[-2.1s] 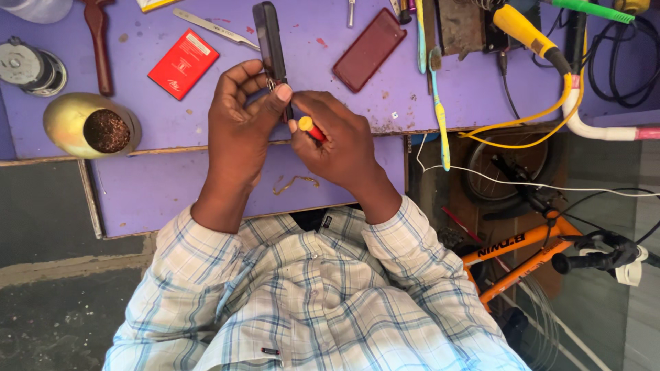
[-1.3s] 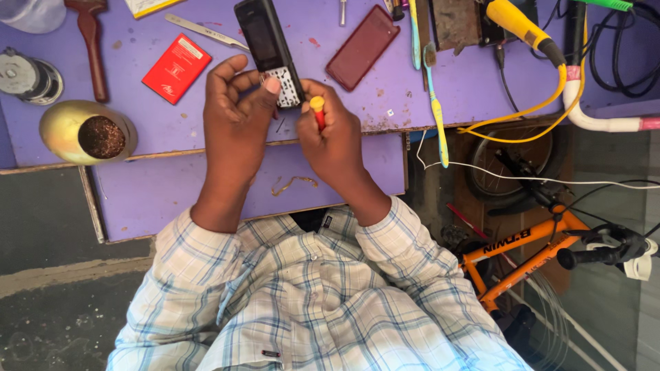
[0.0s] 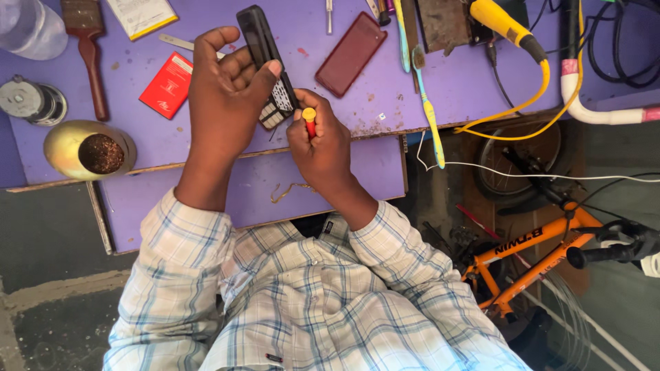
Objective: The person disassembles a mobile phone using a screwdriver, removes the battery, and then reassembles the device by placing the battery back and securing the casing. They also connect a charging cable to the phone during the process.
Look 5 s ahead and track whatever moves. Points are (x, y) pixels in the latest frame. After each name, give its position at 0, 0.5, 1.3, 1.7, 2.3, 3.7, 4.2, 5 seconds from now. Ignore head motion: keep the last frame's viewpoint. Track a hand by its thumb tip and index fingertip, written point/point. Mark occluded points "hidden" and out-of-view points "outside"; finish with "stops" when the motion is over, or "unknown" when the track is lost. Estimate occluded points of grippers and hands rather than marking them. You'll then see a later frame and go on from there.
black keypad mobile phone: (268, 62) (269, 62) (266, 63) (266, 64) (263, 59) (236, 55) (248, 75) (280, 80)
red and yellow screwdriver: (310, 124) (311, 122) (313, 129) (308, 135) (320, 100) (327, 70) (367, 41) (381, 52)
left hand: (274, 64)/(239, 33) (262, 67)/(225, 9) (264, 69)/(232, 8) (264, 70)/(231, 12) (275, 79)/(226, 4) (226, 55)/(236, 18) (215, 56)/(255, 8) (257, 63)/(303, 25)
right hand: (296, 114)/(298, 91) (297, 112)/(299, 92) (287, 118)/(291, 100) (292, 121)/(290, 97) (292, 79)/(299, 37) (301, 52)/(291, 34) (365, 41)/(376, 18) (365, 66)/(451, 58)

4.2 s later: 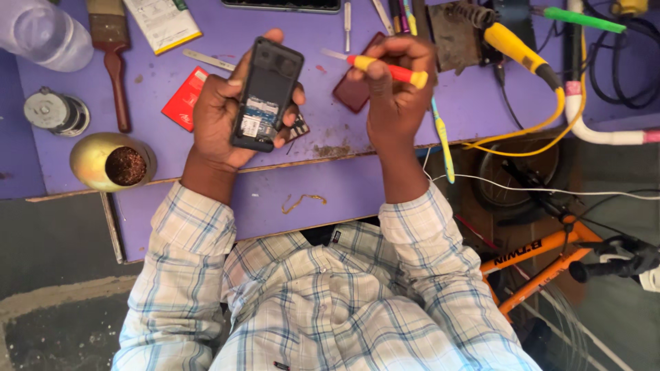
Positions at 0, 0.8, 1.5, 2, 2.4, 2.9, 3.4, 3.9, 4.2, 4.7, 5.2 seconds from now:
black keypad mobile phone: (266, 95) (296, 100) (298, 94) (295, 90) (293, 89) (297, 112) (298, 118) (295, 118) (296, 117) (312, 119) (306, 117)
red and yellow screwdriver: (379, 69) (392, 80) (416, 105) (398, 80) (377, 79) (364, 99) (372, 90) (367, 102) (365, 96) (372, 106) (378, 98)
left hand: (237, 77)/(275, 35) (276, 85)/(318, 51) (278, 73)/(321, 50) (277, 68)/(320, 43) (272, 68)/(314, 69) (278, 83)/(321, 84) (281, 88)/(328, 87) (279, 90)/(324, 89) (280, 90)/(326, 85) (299, 96)/(338, 96) (291, 95)/(331, 91)
right hand: (378, 69)/(388, 48) (377, 91)/(458, 88) (495, 119)/(406, 91) (376, 87)/(455, 86) (352, 87)/(388, 77) (356, 100)/(386, 96) (371, 102)/(388, 84) (349, 117)/(401, 100) (358, 108)/(398, 98) (370, 107)/(375, 108) (376, 113)/(416, 99)

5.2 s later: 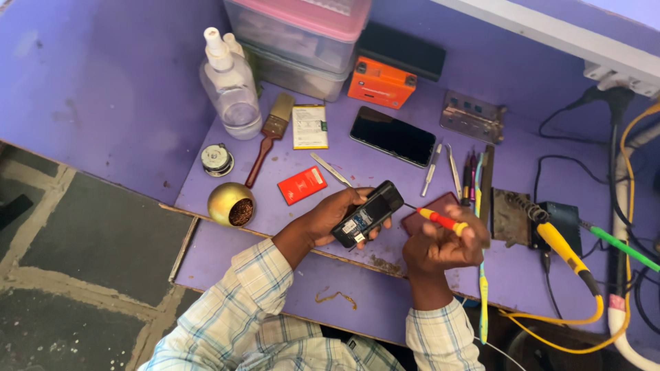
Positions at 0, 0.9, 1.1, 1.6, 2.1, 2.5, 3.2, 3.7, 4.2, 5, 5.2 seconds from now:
black keypad mobile phone: (367, 214) (376, 221) (377, 217) (371, 217) (361, 196) (360, 186) (365, 193) (363, 194) (363, 194) (355, 192) (357, 193)
red and yellow screwdriver: (437, 218) (450, 204) (449, 202) (440, 200) (439, 197) (412, 204) (388, 200) (387, 203) (386, 200) (419, 224) (415, 223)
black phone front cover: hidden (380, 205) (387, 206) (379, 209) (366, 189) (364, 172) (373, 181) (372, 184) (364, 180) hidden hidden
left hand: (364, 196)/(391, 203) (386, 222)/(383, 195) (389, 229)/(377, 184) (373, 233)/(373, 194) (372, 209)/(354, 172) (366, 195)/(347, 157) (370, 204)/(354, 165) (372, 208)/(356, 166) (363, 205)/(347, 166) (340, 184)/(359, 168) (343, 185)/(362, 169)
right hand: (432, 228)/(465, 228) (456, 212)/(482, 203) (452, 209)/(476, 198) (440, 203)/(464, 193) (442, 204)/(467, 196) (412, 188)/(408, 173) (396, 189)/(386, 166) (393, 193)/(385, 170) (384, 188)/(381, 166) (425, 234)/(455, 235) (418, 232)/(448, 234)

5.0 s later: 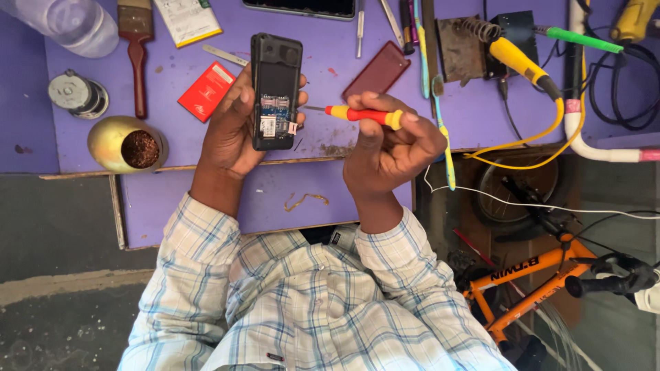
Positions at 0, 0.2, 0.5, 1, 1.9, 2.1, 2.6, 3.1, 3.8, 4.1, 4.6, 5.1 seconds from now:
black keypad mobile phone: (275, 93) (278, 93) (278, 94) (278, 97) (285, 101) (285, 103) (284, 104) (289, 103) (320, 98) (331, 89) (324, 92) (333, 86)
red and yellow screwdriver: (358, 114) (353, 115) (349, 115) (346, 114) (348, 115) (348, 119) (348, 113) (388, 109) (340, 143) (362, 135) (369, 129) (376, 133)
black phone front cover: hidden hidden hidden hidden hidden hidden hidden hidden (291, 72) (279, 62) (268, 69) (279, 58)
left hand: (242, 89)/(276, 57) (246, 89)/(280, 57) (247, 91)/(279, 60) (247, 94)/(279, 60) (254, 97)/(283, 60) (260, 98)/(283, 63) (264, 100)/(281, 61) (275, 102)/(275, 58) (309, 98)/(277, 66) (289, 84)/(275, 68) (265, 70)/(264, 72) (258, 110)/(248, 114)
right hand: (367, 125)/(408, 115) (359, 125)/(398, 117) (353, 125)/(391, 117) (349, 124)/(389, 114) (350, 124)/(388, 115) (347, 131)/(389, 118) (365, 120)/(391, 108) (408, 120)/(427, 107) (316, 127)/(330, 129) (334, 114)/(339, 117) (341, 110)/(352, 99) (352, 112)/(360, 104)

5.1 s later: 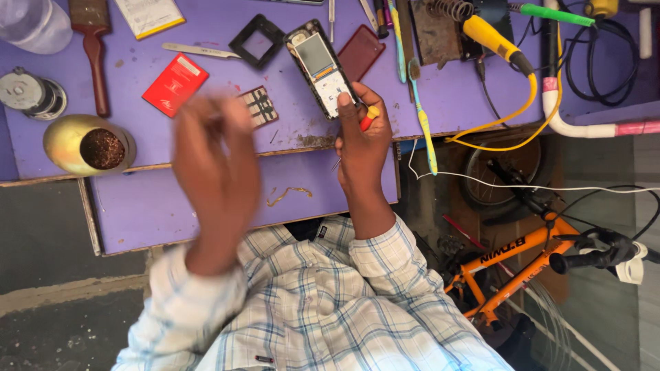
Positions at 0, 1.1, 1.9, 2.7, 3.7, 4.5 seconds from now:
black keypad mobile phone: (321, 70) (316, 123) (302, 176) (306, 180) (306, 174) (299, 172)
red and yellow screwdriver: (368, 118) (348, 172) (303, 150) (313, 151) (310, 162) (310, 202)
left hand: (238, 101)/(228, 105) (301, 157)/(273, 124) (306, 200)/(307, 187) (305, 203)/(306, 192) (308, 200)/(306, 190) (302, 211)/(303, 183)
right hand: (342, 97)/(350, 88) (340, 163)/(346, 150) (289, 186)/(300, 130) (300, 162)/(309, 149) (303, 193)/(317, 158) (310, 211)/(314, 206)

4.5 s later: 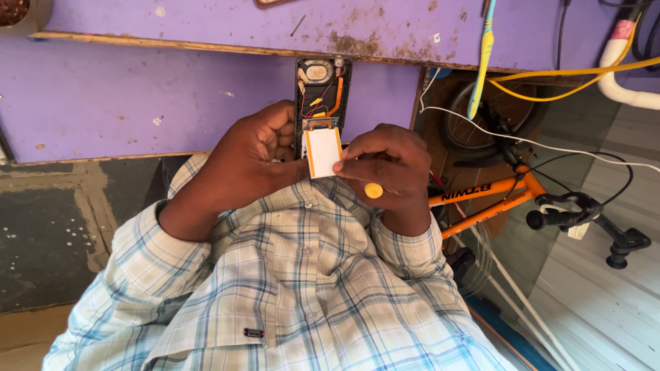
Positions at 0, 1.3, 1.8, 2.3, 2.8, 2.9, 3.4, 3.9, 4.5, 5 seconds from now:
black keypad mobile phone: (322, 115) (326, 114) (333, 122) (327, 125) (325, 124) (320, 124) (333, 122) (329, 118) (275, 92) (227, 87)
red and yellow screwdriver: (373, 191) (401, 120) (395, 95) (455, 89) (527, 14) (518, 1) (542, 57) stops
left hand: (319, 167)/(324, 131) (323, 168)/(331, 128) (321, 169)/(332, 131) (321, 174)/(330, 138) (318, 157)/(321, 97) (315, 156)/(316, 92) (320, 156)/(323, 102) (328, 159)/(315, 109) (299, 134)/(259, 86) (195, 124)/(218, 66)
right hand: (330, 168)/(339, 166) (370, 112)/(383, 88) (312, 123)/(365, 57) (464, 86)/(444, 59) (483, 37)/(506, 25) (471, 33)/(491, 17) (357, 139)/(399, 93) (345, 127)/(365, 93) (319, 76)/(325, 42) outside

